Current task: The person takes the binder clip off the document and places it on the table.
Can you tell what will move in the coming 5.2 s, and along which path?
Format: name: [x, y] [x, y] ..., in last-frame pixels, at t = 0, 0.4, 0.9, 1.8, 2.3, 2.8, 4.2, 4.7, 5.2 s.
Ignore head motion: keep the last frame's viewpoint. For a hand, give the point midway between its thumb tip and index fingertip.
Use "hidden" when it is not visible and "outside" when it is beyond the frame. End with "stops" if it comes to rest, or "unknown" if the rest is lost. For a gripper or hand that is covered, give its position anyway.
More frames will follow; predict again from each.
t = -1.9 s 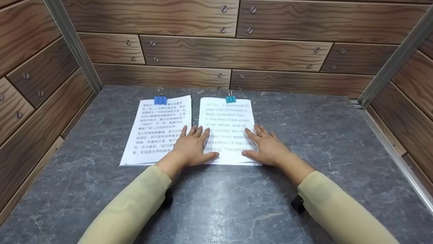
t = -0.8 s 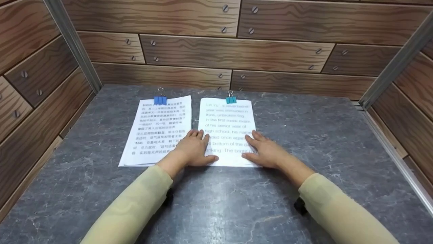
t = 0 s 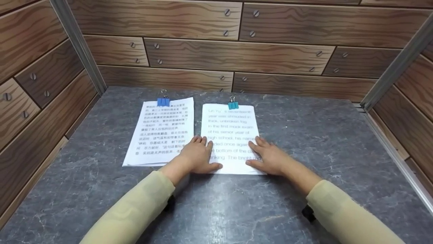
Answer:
English text document: [230, 136] [232, 140] [235, 147] [239, 161] [241, 167] stops
teal binder clip: [233, 105] [235, 108] [238, 113] [242, 123] [244, 126] stops
right hand: [253, 154] [255, 158] [258, 166] [264, 182] [266, 188] unknown

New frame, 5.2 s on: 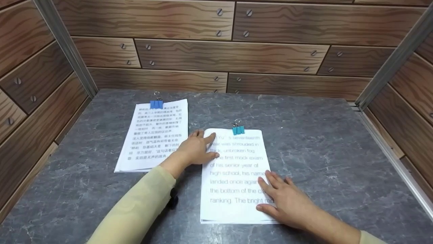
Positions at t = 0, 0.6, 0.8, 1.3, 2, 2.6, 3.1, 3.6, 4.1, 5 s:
English text document: [236, 172] [236, 172] [237, 172] [236, 172] [237, 172] [238, 173] [240, 174] [243, 179] stops
teal binder clip: [238, 130] [238, 130] [238, 130] [238, 130] [239, 129] [241, 126] [247, 124] [253, 126] stops

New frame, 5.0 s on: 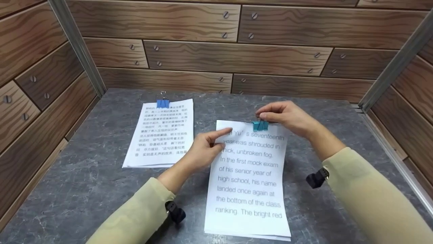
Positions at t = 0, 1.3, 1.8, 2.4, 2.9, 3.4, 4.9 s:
teal binder clip: [260, 125] [308, 118] [319, 132] [321, 139] stops
left hand: [235, 140] [234, 141] [233, 141] [232, 141] [231, 140] [227, 139] [228, 158]
right hand: [263, 118] [312, 112] [325, 126] [328, 132] [331, 134] [334, 128] [273, 167]

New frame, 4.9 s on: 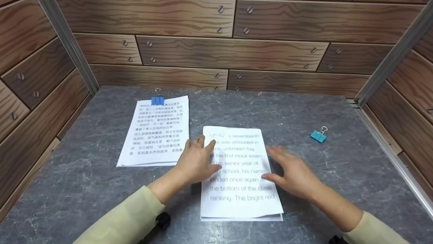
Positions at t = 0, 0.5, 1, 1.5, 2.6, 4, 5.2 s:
English text document: [237, 170] [238, 170] [237, 170] [240, 169] [269, 164] [282, 164] [283, 162]
left hand: [224, 155] [223, 179] [222, 180] [225, 179] [254, 171] unknown
right hand: [269, 163] [263, 183] [263, 185] [266, 183] [292, 178] [304, 179] [272, 152]

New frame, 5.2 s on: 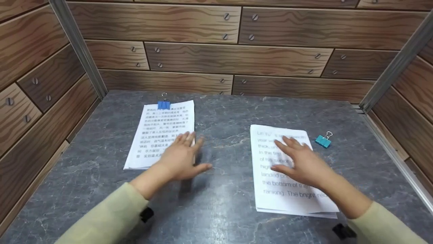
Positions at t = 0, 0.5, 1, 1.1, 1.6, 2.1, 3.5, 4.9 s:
Chinese text document: [163, 134] [163, 134] [164, 134] [163, 134] [164, 134] [167, 136] [207, 161] [213, 166]
blue binder clip: [164, 105] [164, 105] [164, 105] [164, 105] [164, 105] [166, 106] [199, 125] [205, 128]
left hand: [214, 153] [171, 145] [158, 151] [158, 151] [159, 152] [162, 155] [199, 183] [206, 188]
right hand: [277, 156] [220, 142] [191, 150] [189, 155] [190, 156] [194, 159] [236, 191] [244, 134]

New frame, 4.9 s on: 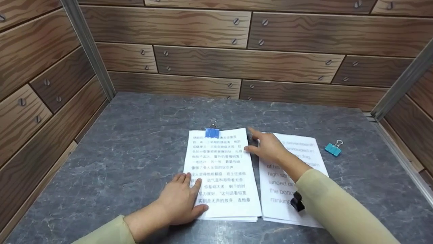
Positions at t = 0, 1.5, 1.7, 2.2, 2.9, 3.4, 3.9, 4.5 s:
Chinese text document: [219, 171] [219, 170] [219, 170] [219, 170] [224, 183] [226, 188] [224, 187] hidden
left hand: [211, 194] [211, 194] [211, 194] [213, 173] [218, 119] [220, 127] [220, 124] unknown

